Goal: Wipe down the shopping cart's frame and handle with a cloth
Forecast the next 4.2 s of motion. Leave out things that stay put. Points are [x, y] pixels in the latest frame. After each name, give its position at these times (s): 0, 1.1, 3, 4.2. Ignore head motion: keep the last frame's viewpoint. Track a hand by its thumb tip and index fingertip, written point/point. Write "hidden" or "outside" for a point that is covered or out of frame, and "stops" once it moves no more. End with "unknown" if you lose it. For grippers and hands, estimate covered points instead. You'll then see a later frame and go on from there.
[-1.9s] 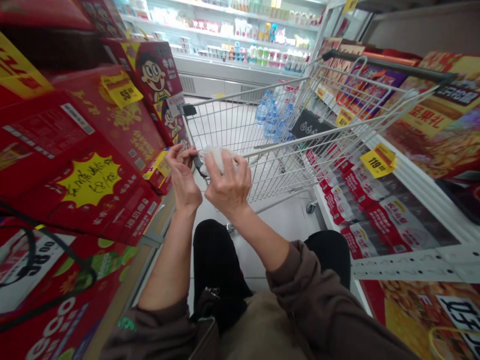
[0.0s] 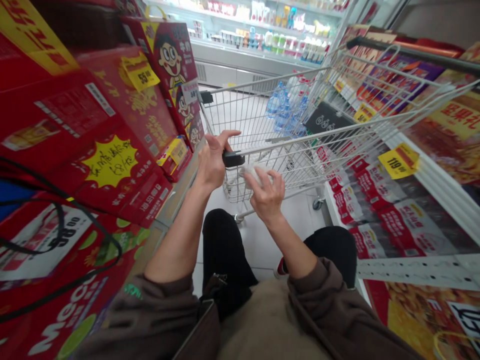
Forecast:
white cloth: [251, 177] [259, 166] [282, 156] [308, 155]
metal wire shopping cart: [295, 138] [310, 136] [317, 131] hidden
left hand: [206, 135]/[243, 138] [229, 144]/[249, 160] [260, 120]/[273, 137] unknown
right hand: [251, 184]/[239, 175] [256, 175]/[245, 166] [282, 163]/[270, 157] [312, 160]/[298, 152]

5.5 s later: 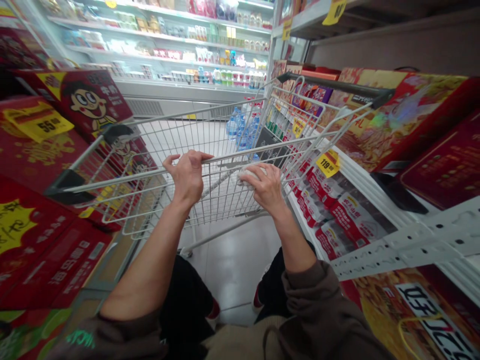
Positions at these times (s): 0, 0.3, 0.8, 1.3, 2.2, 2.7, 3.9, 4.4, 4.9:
white cloth: [249, 177] [259, 164] [266, 159] [269, 169] [284, 166] [287, 166] [321, 153] [309, 152] [298, 153]
left hand: [193, 155]/[214, 162] [187, 156]/[209, 164] [188, 143]/[206, 160] [233, 149]/[241, 156] [224, 150]/[232, 156] [229, 144]/[234, 149] unknown
right hand: [254, 181]/[241, 178] [261, 172]/[247, 168] [268, 168]/[255, 164] [276, 172]/[261, 169] [293, 170]/[279, 165] [296, 172]/[282, 164] [320, 162]/[323, 143] [307, 162]/[309, 144] [296, 167]/[298, 148]

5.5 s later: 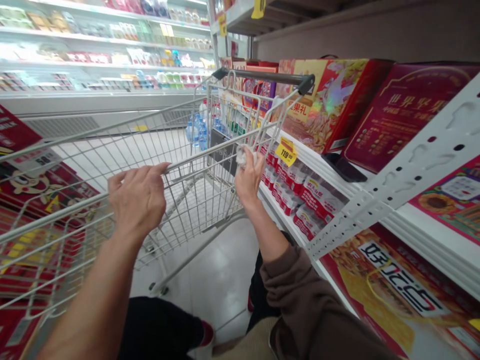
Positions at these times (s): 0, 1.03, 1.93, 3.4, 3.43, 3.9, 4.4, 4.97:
white cloth: [244, 156] [220, 168] [189, 173] [180, 173] [177, 175] [151, 189] [143, 198] [112, 217]
metal wire shopping cart: [165, 173] [161, 174] [153, 175] [151, 175] [152, 176] [147, 176] [148, 178] [138, 183]
left hand: [158, 176]/[170, 166] [16, 209]/[50, 188] [84, 188]/[99, 195] [26, 218]/[55, 205] [27, 218]/[57, 206] [19, 214]/[74, 206] outside/[34, 232] outside/[46, 230]
right hand: [242, 171]/[238, 151] [223, 179]/[215, 158] [198, 184]/[185, 164] [187, 184]/[185, 164] [184, 187]/[181, 166] [164, 199]/[154, 181] [150, 208]/[140, 189] [126, 226]/[109, 209]

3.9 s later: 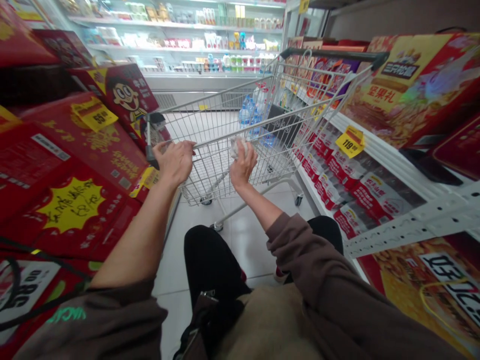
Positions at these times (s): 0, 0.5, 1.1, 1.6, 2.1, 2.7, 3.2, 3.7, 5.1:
white cloth: [238, 148] [233, 153] [215, 161] [190, 181] [198, 181] [209, 187] [214, 183] [213, 177] [228, 171]
metal wire shopping cart: [243, 136] [244, 137] [242, 138] [240, 138] [238, 139] [236, 140] [234, 140] [234, 140] [237, 138]
left hand: [187, 142]/[199, 147] [153, 149]/[179, 158] [159, 149]/[188, 158] unknown
right hand: [245, 158]/[240, 142] [236, 162]/[232, 146] [221, 170]/[213, 156] [188, 186]/[175, 176] [196, 191]/[184, 184] [205, 191]/[196, 188] [211, 188]/[202, 183] [210, 183]/[202, 178] [224, 176]/[216, 172]

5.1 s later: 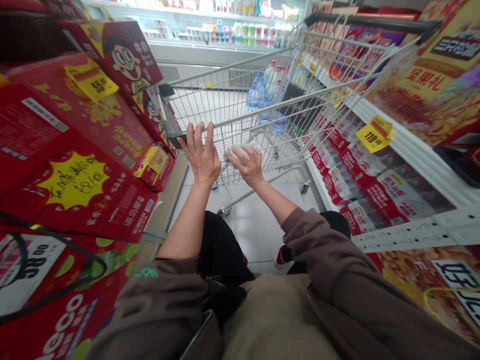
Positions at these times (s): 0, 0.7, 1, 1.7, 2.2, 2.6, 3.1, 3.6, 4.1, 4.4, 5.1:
white cloth: [239, 156] [240, 144] [240, 145] [240, 153] [248, 145] [249, 147] [254, 153] [250, 151] [255, 140] [251, 160] [264, 133]
left hand: [216, 148]/[210, 125] [213, 149]/[207, 128] [204, 147]/[198, 126] [218, 148]/[215, 122] [229, 140]/[232, 116] [227, 143]/[231, 118] [230, 144]/[230, 119] [217, 144]/[214, 123] [205, 142]/[200, 123] [208, 142]/[202, 123] [243, 124]/[245, 110]
right hand: [235, 161]/[226, 156] [238, 156]/[228, 149] [239, 156]/[228, 149] [234, 161]/[226, 156] [243, 156]/[235, 150] [244, 155]/[236, 149] [250, 160]/[242, 155] [245, 158]/[237, 154] [252, 153]/[241, 146] [248, 164]/[240, 161] [261, 143]/[251, 136]

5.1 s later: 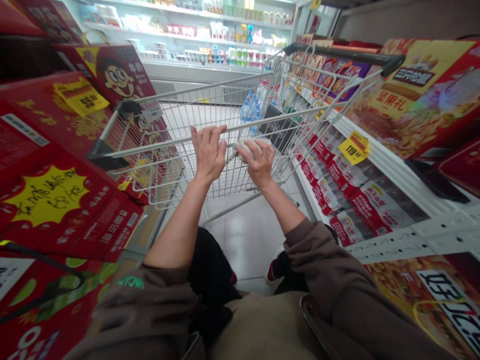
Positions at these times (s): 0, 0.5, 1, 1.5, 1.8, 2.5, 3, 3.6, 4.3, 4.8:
white cloth: [248, 148] [250, 155] [247, 160] [257, 147] [253, 173] [260, 166] [269, 142] [262, 157] [270, 155] [274, 149]
left hand: [225, 141]/[227, 128] [224, 140]/[227, 129] [224, 141]/[227, 129] [225, 143]/[226, 129] [226, 144]/[226, 129] [238, 136]/[239, 122] [243, 128]/[245, 128] [218, 119]/[224, 127] [251, 124]/[251, 126] [271, 122]/[270, 117]
right hand: [246, 158]/[235, 151] [245, 161]/[237, 157] [245, 166]/[237, 162] [255, 157]/[245, 151] [252, 176]/[244, 172] [261, 170]/[252, 165] [269, 152]/[259, 144] [256, 162]/[249, 160] [264, 161]/[257, 156] [267, 157]/[260, 151]

